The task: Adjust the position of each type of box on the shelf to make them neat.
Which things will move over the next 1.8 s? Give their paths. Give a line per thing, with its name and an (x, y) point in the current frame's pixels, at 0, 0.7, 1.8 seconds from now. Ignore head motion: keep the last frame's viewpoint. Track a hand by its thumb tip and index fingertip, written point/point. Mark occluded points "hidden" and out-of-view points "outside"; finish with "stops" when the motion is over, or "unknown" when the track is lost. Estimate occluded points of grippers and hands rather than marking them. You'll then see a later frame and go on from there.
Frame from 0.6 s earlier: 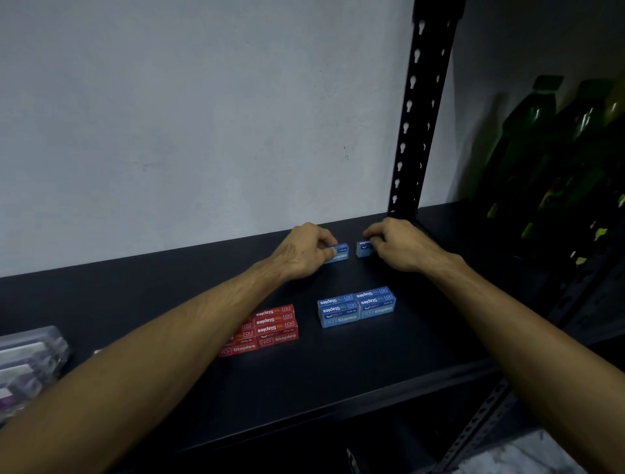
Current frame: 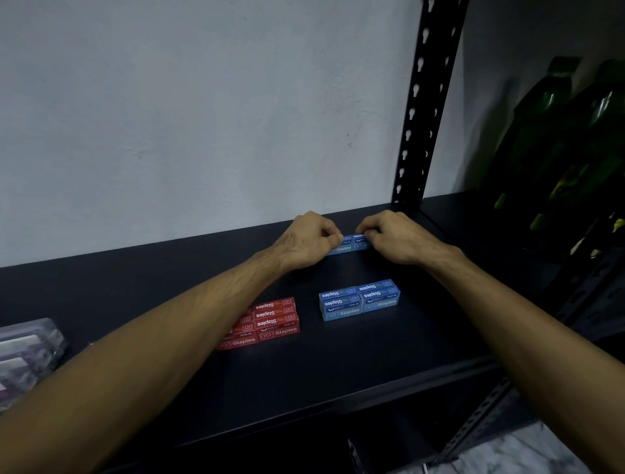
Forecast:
small blue staples box: (342, 244) (336, 276) (340, 290)
small blue staples box: (362, 241) (370, 271) (370, 285)
left hand: (339, 235)/(341, 239) (336, 265)/(339, 272) (358, 288)/(352, 268)
right hand: (370, 229)/(354, 236) (366, 259)/(357, 270) (363, 289)/(354, 278)

